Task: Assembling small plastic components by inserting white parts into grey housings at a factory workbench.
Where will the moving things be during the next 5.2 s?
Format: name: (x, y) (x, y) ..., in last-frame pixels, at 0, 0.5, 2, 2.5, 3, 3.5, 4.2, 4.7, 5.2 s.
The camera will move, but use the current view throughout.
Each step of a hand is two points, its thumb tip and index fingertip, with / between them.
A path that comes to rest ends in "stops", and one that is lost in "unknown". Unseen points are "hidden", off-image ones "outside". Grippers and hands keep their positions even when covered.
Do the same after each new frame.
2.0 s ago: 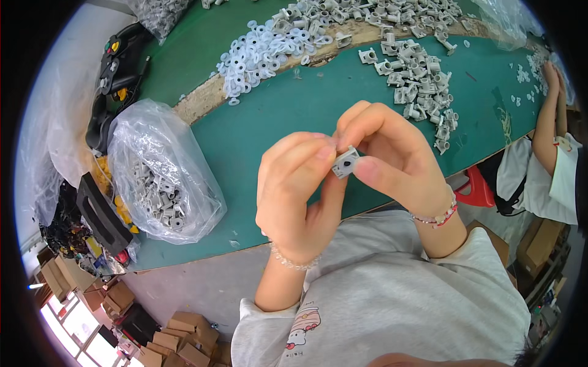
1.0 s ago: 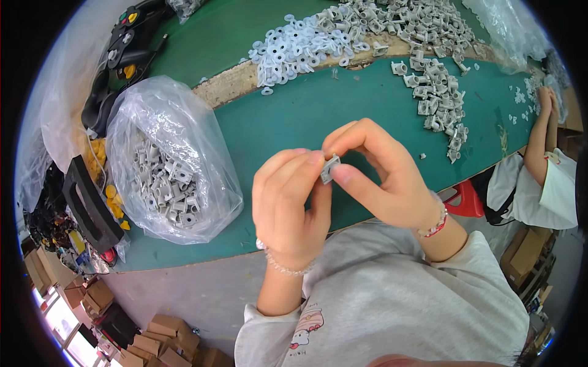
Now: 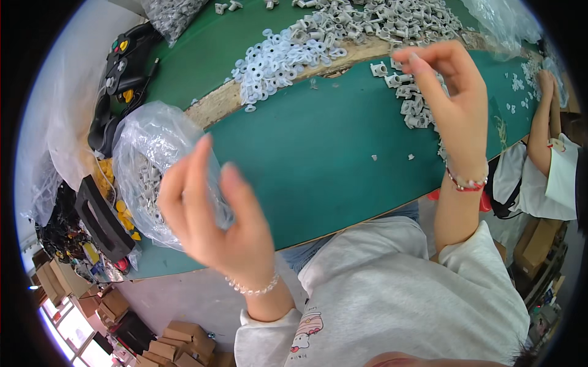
grey plastic housing: (379, 70) hidden (353, 179) (345, 187) (316, 190) (297, 209) hidden hidden hidden
white ring insert: hidden (436, 83) (360, 179) (349, 187) (318, 192) (294, 211) hidden hidden hidden
white ring insert: hidden hidden hidden hidden hidden hidden (367, 47) (390, 116) hidden
left hand: (225, 168)/(203, 140) (370, 79)/(368, 69) (349, 191)/(334, 186) (342, 197)/(326, 188) (313, 202)/(293, 197) (292, 220)/(270, 214) (188, 215)/(169, 202) (353, 158)/(361, 137) (404, 135)/(406, 120)
right hand: (413, 62)/(413, 61) (442, 89)/(443, 78) (372, 180)/(347, 163) (376, 186)/(345, 159) (319, 180)/(303, 178) (300, 191)/(288, 186) (377, 58)/(378, 52) (392, 125)/(396, 117) (467, 134)/(468, 123)

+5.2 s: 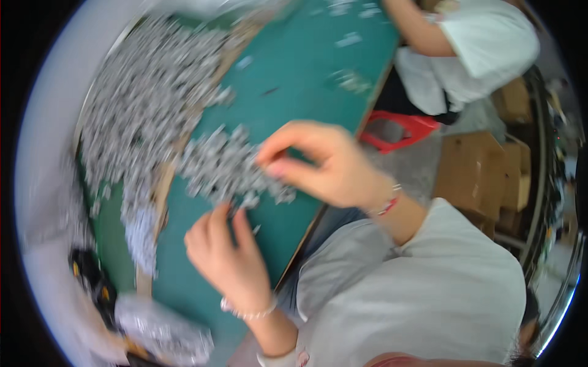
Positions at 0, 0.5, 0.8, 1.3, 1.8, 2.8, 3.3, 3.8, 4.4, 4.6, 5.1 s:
grey plastic housing: hidden (224, 222) (216, 237) (240, 302) (239, 315) (240, 326) (232, 329) (229, 325) (227, 314) (228, 312) hidden
white ring insert: hidden hidden hidden (240, 300) hidden hidden (234, 329) (229, 325) (229, 314) (229, 312) hidden
left hand: (238, 215)/(226, 207) (234, 228)/(219, 223) (221, 247)/(212, 244) (247, 304)/(229, 304) (245, 312)/(231, 320) (247, 322)/(233, 328) (240, 325)/(227, 331) (237, 323)/(220, 328) (237, 314)/(222, 320) (234, 318)/(221, 320) (174, 362)/(164, 363)
right hand: (276, 169)/(265, 161) (306, 122)/(309, 113) (310, 120)/(312, 114) (250, 301)/(245, 296) (241, 317)/(230, 307) (239, 333)/(230, 326) (228, 330)/(222, 331) (224, 321)/(221, 320) (226, 311)/(221, 309) (223, 309)/(218, 307) (229, 252)/(221, 246)

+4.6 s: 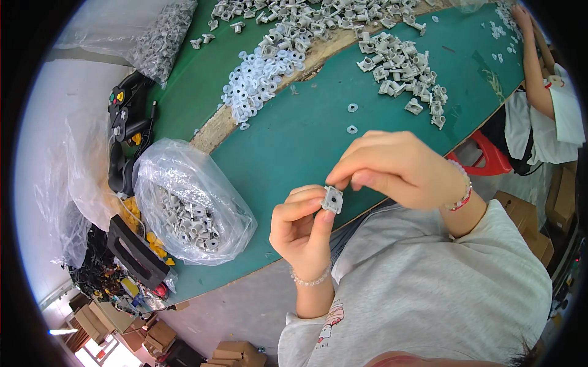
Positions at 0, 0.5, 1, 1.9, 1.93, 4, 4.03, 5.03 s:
grey plastic housing: (413, 106) (413, 106) (413, 106) (421, 127) (420, 128) (358, 165) (355, 166) (316, 195)
white ring insert: (352, 129) (352, 129) (380, 128) (436, 127) (434, 127) (360, 166) (357, 167) (316, 196)
left hand: (332, 210)/(316, 205) (183, 247)/(166, 242) (401, 134)/(404, 115) (427, 144)/(424, 120) (428, 145)/(422, 120) (357, 169)/(346, 155) (356, 172)/(344, 157) (301, 203)/(288, 196)
right hand: (353, 183)/(344, 180) (368, 138)/(369, 126) (457, 104)/(461, 100) (444, 125)/(449, 118) (442, 126)/(449, 119) (373, 167)/(365, 157) (371, 167)/(363, 157) (347, 186)/(334, 179)

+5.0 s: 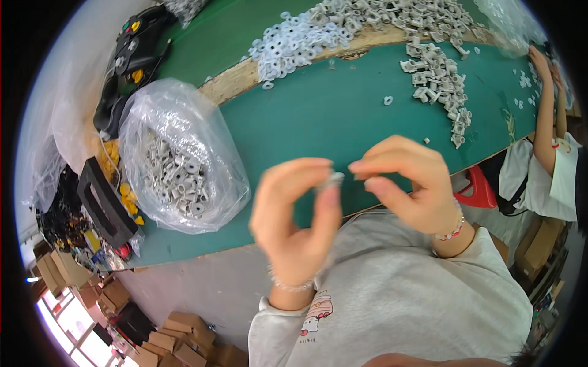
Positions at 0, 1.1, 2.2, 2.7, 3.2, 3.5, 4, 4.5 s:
grey plastic housing: hidden hidden (418, 99) (390, 164) (374, 178) (370, 175) (376, 189) (371, 192)
white ring insert: (388, 100) (388, 100) hidden (406, 167) (374, 179) (371, 173) (376, 189) (360, 196)
right hand: (371, 177)/(363, 165) (414, 119)/(411, 106) (475, 123)/(481, 116) (409, 174)/(411, 160) (378, 181)/(381, 160) (374, 177)/(375, 157) (375, 195)/(366, 178) (375, 186)/(366, 176)

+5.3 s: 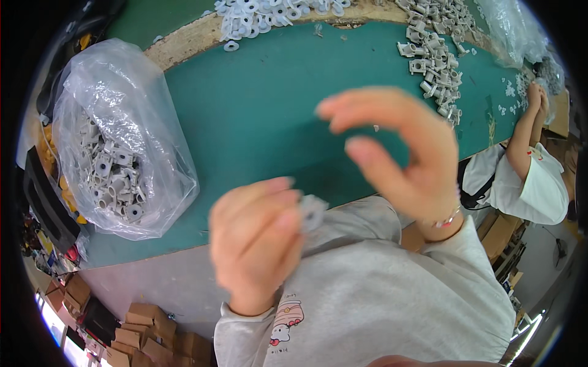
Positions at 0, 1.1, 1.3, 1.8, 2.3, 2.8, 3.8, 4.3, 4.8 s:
grey plastic housing: hidden hidden hidden hidden hidden (445, 118) (441, 156) (435, 163) (410, 173)
white ring insert: hidden (362, 55) (370, 60) (392, 73) (489, 117) (477, 121) (452, 156) (443, 163) (414, 174)
left hand: (298, 211)/(283, 209) (139, 192)/(116, 172) (191, 159)/(174, 130) (326, 151)/(348, 129) (431, 135)/(446, 125) (428, 123)/(448, 107) (416, 157)/(445, 154) (407, 161)/(435, 159) (391, 173)/(399, 168)
right hand: (360, 135)/(344, 117) (387, 50)/(389, 39) (371, 68)/(375, 49) (409, 86)/(410, 75) (479, 126)/(488, 122) (474, 124)/(479, 120) (443, 159)/(460, 153) (445, 172)/(452, 141) (404, 194)/(407, 153)

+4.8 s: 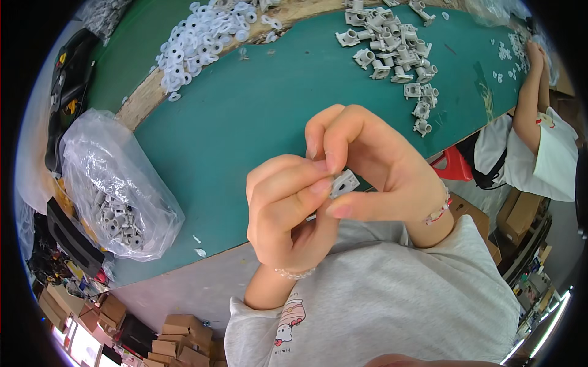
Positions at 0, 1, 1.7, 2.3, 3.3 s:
grey plastic housing: (344, 184) (260, 208) (251, 200) (265, 194) (160, 253)
white ring insert: (343, 186) (254, 212) (245, 203) (262, 197) (158, 254)
left hand: (336, 183)/(322, 184) (258, 199)/(236, 209) (256, 191)/(228, 202) (265, 189)/(244, 200) (159, 244)/(133, 252)
right hand: (337, 209)/(327, 167) (261, 215)/(241, 196) (266, 195)/(240, 183) (278, 185)/(257, 175) (274, 37)/(269, 21)

